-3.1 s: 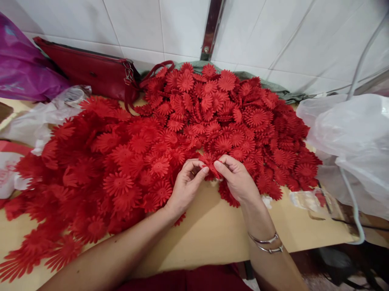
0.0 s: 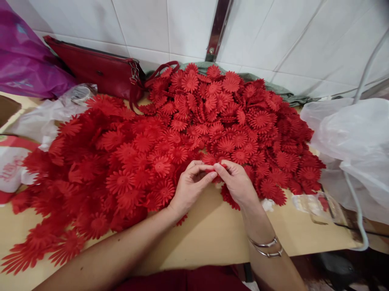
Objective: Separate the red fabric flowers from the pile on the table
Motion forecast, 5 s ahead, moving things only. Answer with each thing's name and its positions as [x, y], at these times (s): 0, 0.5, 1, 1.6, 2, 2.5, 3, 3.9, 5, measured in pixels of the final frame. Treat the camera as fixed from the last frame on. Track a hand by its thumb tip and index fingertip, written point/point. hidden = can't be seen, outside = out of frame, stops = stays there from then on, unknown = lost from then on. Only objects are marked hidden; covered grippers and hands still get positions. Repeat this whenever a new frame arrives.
small stack of red fabric flowers: [211, 163] [202, 160] [212, 162] [205, 145] [210, 161] [212, 166] [215, 166] [211, 163] [220, 164]
left hand: [216, 174]/[216, 170] [206, 165]/[205, 168] [207, 165]/[211, 168] [218, 176]/[215, 177] [211, 169]/[200, 157] [215, 171]/[211, 161] [214, 170]/[210, 159] [217, 171]/[209, 162] [211, 167]/[211, 167]
right hand: [214, 164]/[217, 177] [241, 160]/[242, 174] [209, 169]/[210, 153] [217, 168]/[220, 147] [211, 165]/[217, 153] [218, 161]/[219, 156] [267, 156]/[266, 154] [215, 162]/[217, 155] [228, 156]/[238, 146]

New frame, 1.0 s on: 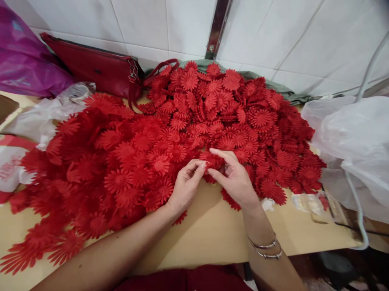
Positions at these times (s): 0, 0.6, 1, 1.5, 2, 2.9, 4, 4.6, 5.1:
small stack of red fabric flowers: [211, 162] [205, 144] [210, 160] [212, 165] [215, 166] [211, 163] [220, 163] [203, 159] [205, 158]
left hand: [207, 164]/[210, 168] [218, 176]/[215, 176] [211, 168]/[199, 156] [215, 170]/[211, 160] [214, 170]/[210, 158] [217, 170]/[209, 162] [211, 167]/[211, 167] [207, 164]/[205, 167] [208, 163]/[211, 162]
right hand: [209, 168]/[210, 152] [217, 168]/[220, 146] [211, 164]/[216, 152] [218, 160]/[219, 155] [268, 155]/[267, 154] [215, 161]/[217, 154] [228, 155]/[239, 145] [220, 162]/[223, 158] [244, 152]/[245, 151]

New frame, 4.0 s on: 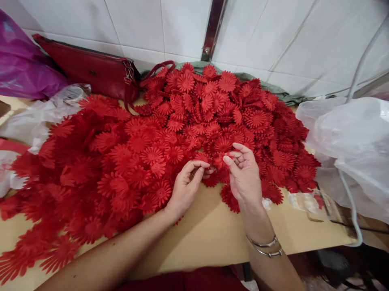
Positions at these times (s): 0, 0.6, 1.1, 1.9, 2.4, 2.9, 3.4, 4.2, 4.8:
small stack of red fabric flowers: [217, 164] [200, 160] [202, 159] [211, 162] [207, 162] [204, 165] [207, 164] [210, 166] [205, 164]
left hand: [207, 168]/[208, 168] [203, 165]/[202, 168] [205, 165]/[208, 163] [213, 171]/[205, 162] [209, 167]/[205, 169] [209, 167]/[202, 173] [208, 166]/[198, 161] [210, 168]/[201, 161] [207, 167]/[199, 164]
right hand: [225, 156]/[235, 145] [216, 163]/[219, 159] [241, 152]/[242, 151] [213, 162]/[218, 155] [210, 164]/[212, 152] [207, 167]/[207, 169] [249, 147]/[236, 146] [216, 161]/[218, 147] [210, 165]/[210, 166]

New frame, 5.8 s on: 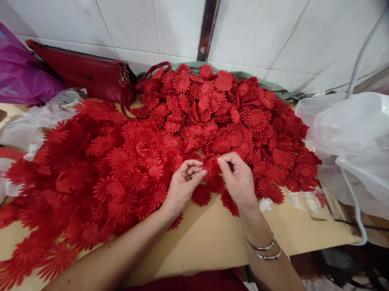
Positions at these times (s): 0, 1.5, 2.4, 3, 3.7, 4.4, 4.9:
small stack of red fabric flowers: [211, 167] [207, 163] [210, 167] [200, 160] [203, 164] [202, 166] [208, 160]
left hand: [208, 171]/[202, 166] [208, 171]/[198, 164] [206, 170]/[200, 164] [201, 167]/[193, 164] [206, 168]/[200, 167] [205, 169]/[202, 164] [203, 166]/[200, 164]
right hand: [221, 158]/[219, 165] [208, 168]/[211, 155] [251, 151]/[248, 149] [202, 161]/[201, 150] [208, 160]/[207, 160] [207, 162]/[205, 164] [213, 156]/[213, 160]

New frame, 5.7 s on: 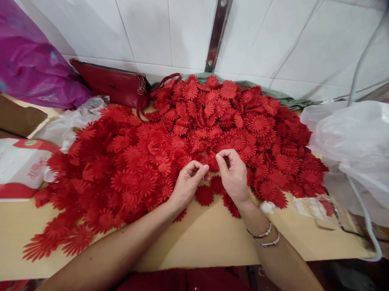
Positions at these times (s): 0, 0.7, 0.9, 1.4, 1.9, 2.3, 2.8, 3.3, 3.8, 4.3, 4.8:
small stack of red fabric flowers: [213, 162] [223, 153] [222, 153] [209, 166] [216, 167] [214, 163] [207, 159] [199, 170] [202, 172] [198, 167] [190, 161]
red fabric flower: hidden [212, 165] [181, 214] stops
left hand: [209, 167]/[204, 174] [214, 168]/[204, 160] [186, 149]/[169, 131] [211, 173]/[206, 162] [198, 167]/[197, 169] [192, 162]/[188, 153] [177, 153]/[182, 152] [200, 166]/[197, 173] [205, 170]/[203, 178] [200, 166]/[198, 176] [194, 163]/[192, 165]
right hand: [221, 154]/[220, 156] [224, 152]/[231, 145] [224, 153]/[229, 143] [210, 163]/[210, 158] [217, 160]/[217, 158] [217, 157]/[218, 152] [207, 164]/[207, 149] [204, 174]/[203, 159] [205, 172]/[206, 168] [224, 153]/[223, 156] [222, 154]/[224, 151]

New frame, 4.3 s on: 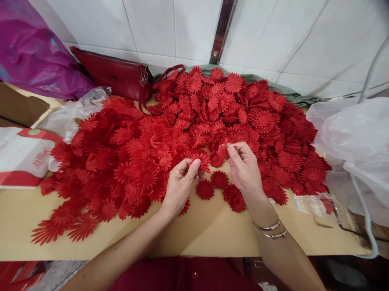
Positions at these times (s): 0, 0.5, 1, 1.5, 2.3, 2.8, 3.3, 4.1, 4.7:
small stack of red fabric flowers: [200, 162] [193, 155] [197, 156] [199, 161] [197, 156] [204, 160] [206, 165] [216, 151] hidden
left hand: [202, 160]/[200, 171] [197, 158]/[195, 160] [205, 163]/[201, 166] [208, 171]/[209, 170] [199, 159]/[204, 165] [209, 164]/[205, 162] [211, 167]/[208, 164] [179, 148]/[185, 148] [240, 244]/[234, 239]
right hand: [227, 149]/[226, 152] [225, 149]/[227, 146] [220, 157]/[220, 134] [206, 161]/[203, 154] [204, 159]/[200, 150] [209, 159]/[208, 157] [208, 159]/[209, 154] [216, 154]/[219, 145] [206, 189]/[209, 185]

